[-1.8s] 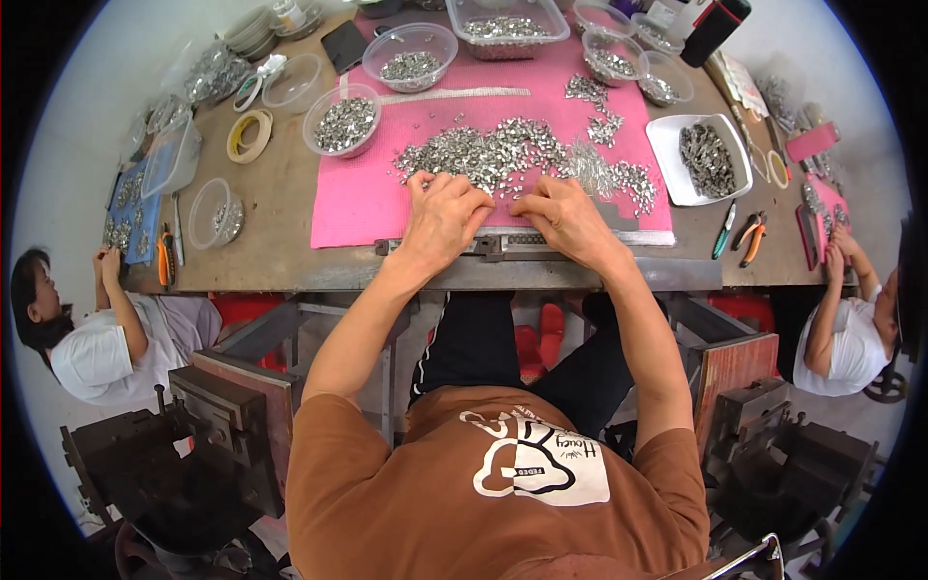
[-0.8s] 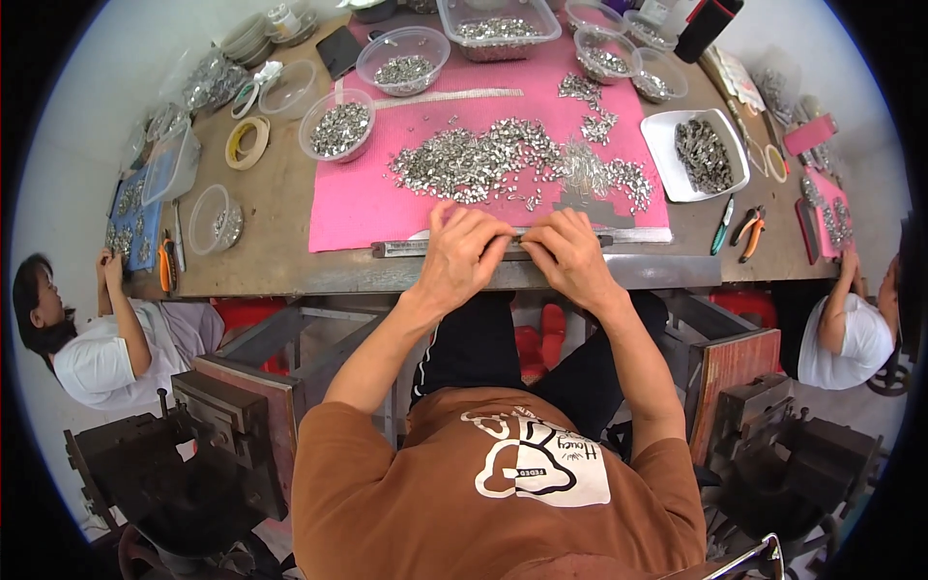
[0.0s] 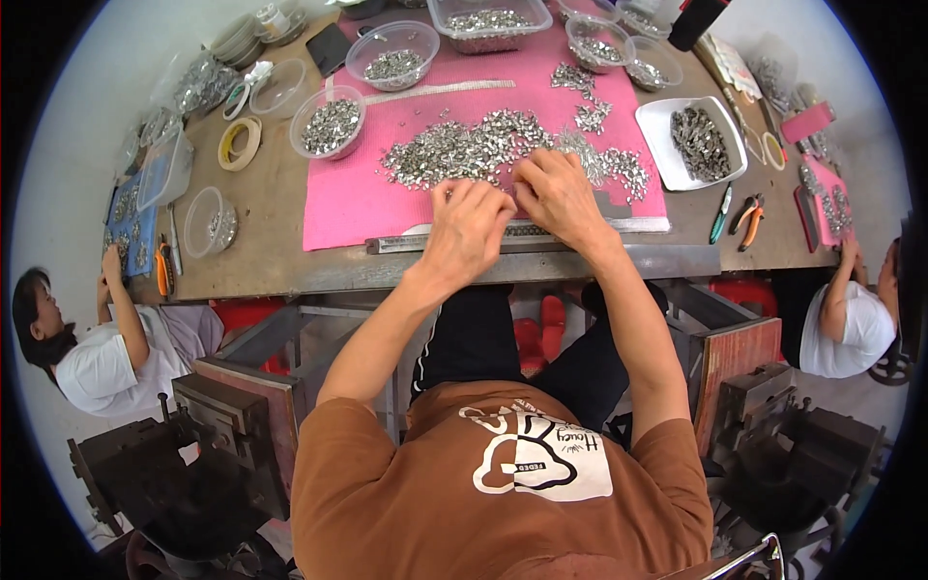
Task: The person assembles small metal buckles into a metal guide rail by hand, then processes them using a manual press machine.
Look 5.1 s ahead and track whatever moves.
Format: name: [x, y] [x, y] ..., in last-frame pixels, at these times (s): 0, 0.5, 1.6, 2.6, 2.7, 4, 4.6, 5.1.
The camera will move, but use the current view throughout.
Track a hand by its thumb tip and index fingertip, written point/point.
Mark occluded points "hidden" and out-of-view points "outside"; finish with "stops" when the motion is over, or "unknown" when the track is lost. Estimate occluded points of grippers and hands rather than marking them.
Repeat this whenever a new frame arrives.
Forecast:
left hand: [508, 213]/[507, 208] [516, 236]/[515, 228] [479, 196]/[475, 193] [528, 235]/[525, 232] [528, 234]/[525, 231] [436, 201]/[431, 198] [430, 203]/[425, 202] [487, 218]/[486, 213]
right hand: [520, 183]/[522, 177] [537, 237]/[539, 230] [500, 186]/[499, 182] [546, 237]/[549, 231] [546, 237]/[549, 231] [506, 192]/[503, 187] [488, 190]/[498, 190] [552, 215]/[557, 212]

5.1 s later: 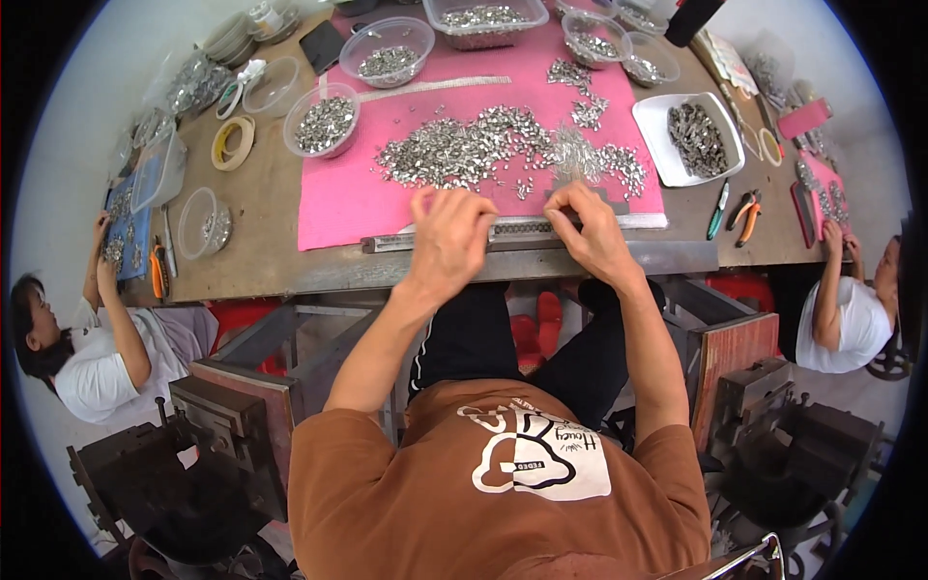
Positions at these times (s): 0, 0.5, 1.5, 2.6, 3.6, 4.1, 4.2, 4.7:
metal guide rail: [496, 235] [496, 235] [509, 248] [511, 236] [502, 233] stops
left hand: [484, 215]/[483, 210] [535, 232]/[534, 226] [480, 263]/[466, 248] [498, 226]/[502, 194] [505, 230]/[499, 189] [515, 201]/[506, 159] [512, 215]/[507, 177] [489, 200]/[490, 195]
right hand: [550, 212]/[554, 209] [562, 230]/[562, 224] [571, 256]/[586, 239] [575, 248]/[585, 223] [508, 154]/[493, 130] [536, 199]/[519, 172] [543, 207]/[524, 183] [553, 196]/[546, 187]

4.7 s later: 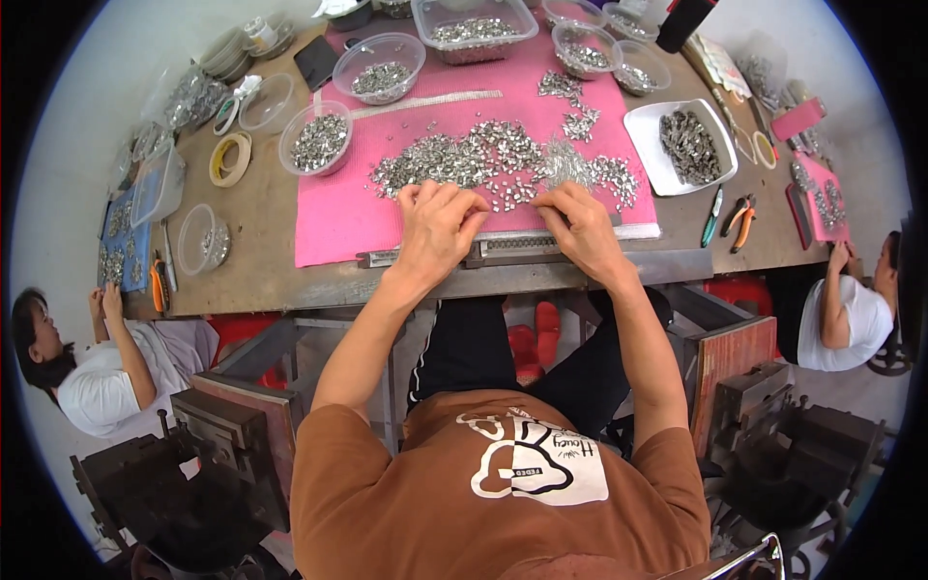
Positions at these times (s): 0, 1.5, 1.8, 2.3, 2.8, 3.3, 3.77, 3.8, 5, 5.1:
left hand: [482, 215]/[483, 210] [488, 244]/[484, 237] [490, 234]/[486, 225] [495, 207]/[489, 202] [495, 216]/[490, 212] [495, 243]/[492, 238] [502, 208]/[499, 202] stops
right hand: [546, 209]/[539, 200] [509, 224]/[512, 217] [510, 206]/[512, 200] [547, 207]/[545, 201] [537, 213]/[539, 208] [514, 242]/[517, 236] [515, 209]/[518, 203] [516, 210]/[519, 204] [531, 237]/[533, 235] [531, 238]/[533, 236]

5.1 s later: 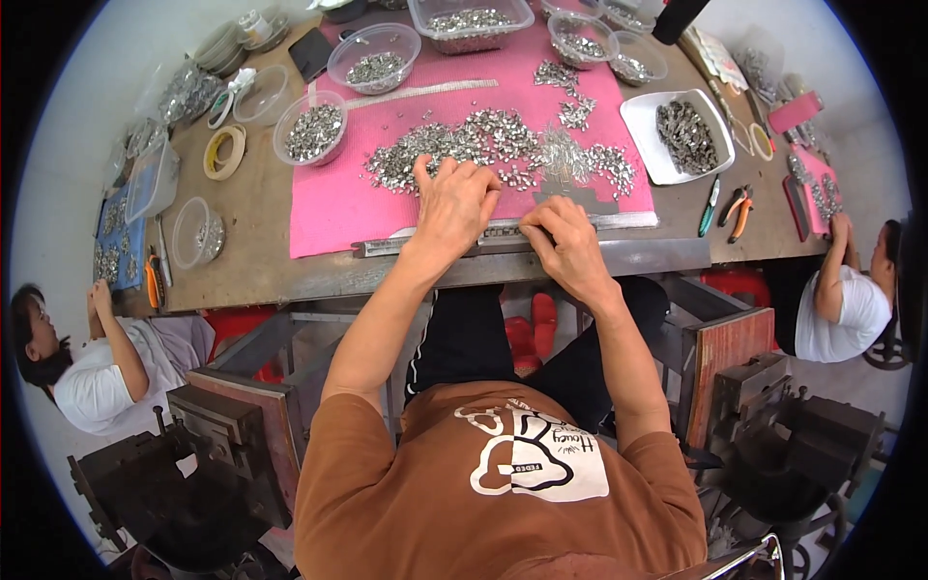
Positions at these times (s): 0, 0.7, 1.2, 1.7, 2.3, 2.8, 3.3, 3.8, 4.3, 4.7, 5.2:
left hand: [495, 192]/[491, 187] [510, 235]/[508, 227] [518, 230]/[516, 221] [500, 213]/[503, 187] [495, 195]/[492, 188] [490, 193]/[485, 189] [528, 226]/[528, 219] [533, 232]/[533, 222] [533, 232]/[530, 225] [525, 228]/[524, 218] [491, 193]/[491, 188]
right hand: [529, 226]/[530, 224] [535, 216]/[538, 214] [528, 193]/[533, 189] [542, 224]/[543, 222] [515, 185]/[516, 178] [539, 207]/[542, 205] [551, 221]/[552, 216] [534, 182]/[539, 177] [553, 223]/[557, 221] [529, 185]/[533, 181] [560, 218]/[567, 216]

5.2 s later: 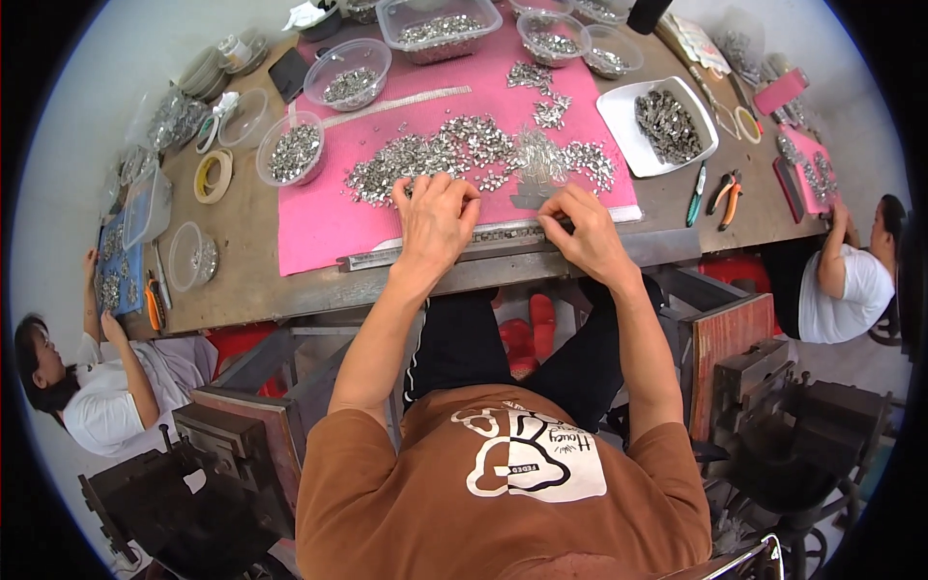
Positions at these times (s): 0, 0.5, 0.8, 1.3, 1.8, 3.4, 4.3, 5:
metal guide rail: [480, 244] [480, 244] [480, 244] [480, 244] [495, 240] [512, 251] [498, 241] [498, 241]
left hand: [472, 199]/[471, 194] [510, 235]/[506, 228] [510, 238]/[508, 230] [506, 236]/[503, 225] [480, 236]/[477, 229] [508, 259]/[510, 248] [452, 108]/[454, 105] [485, 118]/[481, 116]
right hand: [541, 219]/[548, 216] [539, 229]/[543, 225] [531, 228]/[536, 223] [523, 230]/[532, 222] [526, 226]/[536, 220] [558, 269]/[557, 263] [498, 179]/[502, 176] [534, 235]/[535, 229]

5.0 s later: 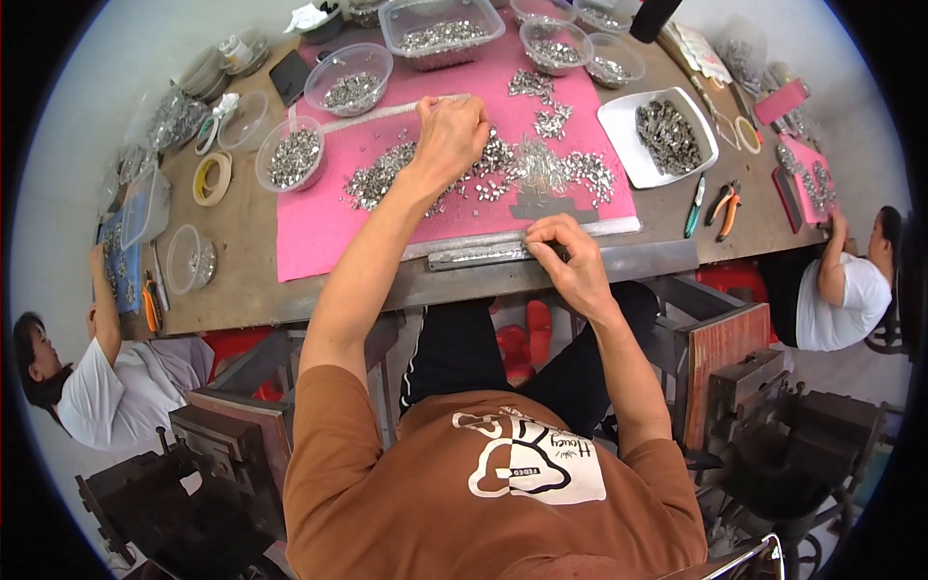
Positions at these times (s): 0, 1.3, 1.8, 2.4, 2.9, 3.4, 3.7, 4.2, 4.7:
left hand: [484, 126]/[480, 125] [491, 225]/[491, 224] [505, 243]/[506, 239] [509, 252]/[511, 246] [507, 258]/[513, 242] [505, 263]/[513, 241] [505, 264]/[513, 244] [432, 201]/[431, 193] [442, 211]/[439, 208]
right hand: [531, 246]/[532, 239] [542, 114]/[545, 113] [533, 108]/[541, 108] [537, 186]/[542, 183] [550, 212]/[551, 203] [551, 140]/[549, 136] [533, 111]/[535, 108] [557, 187]/[559, 182] [567, 217]/[565, 206]

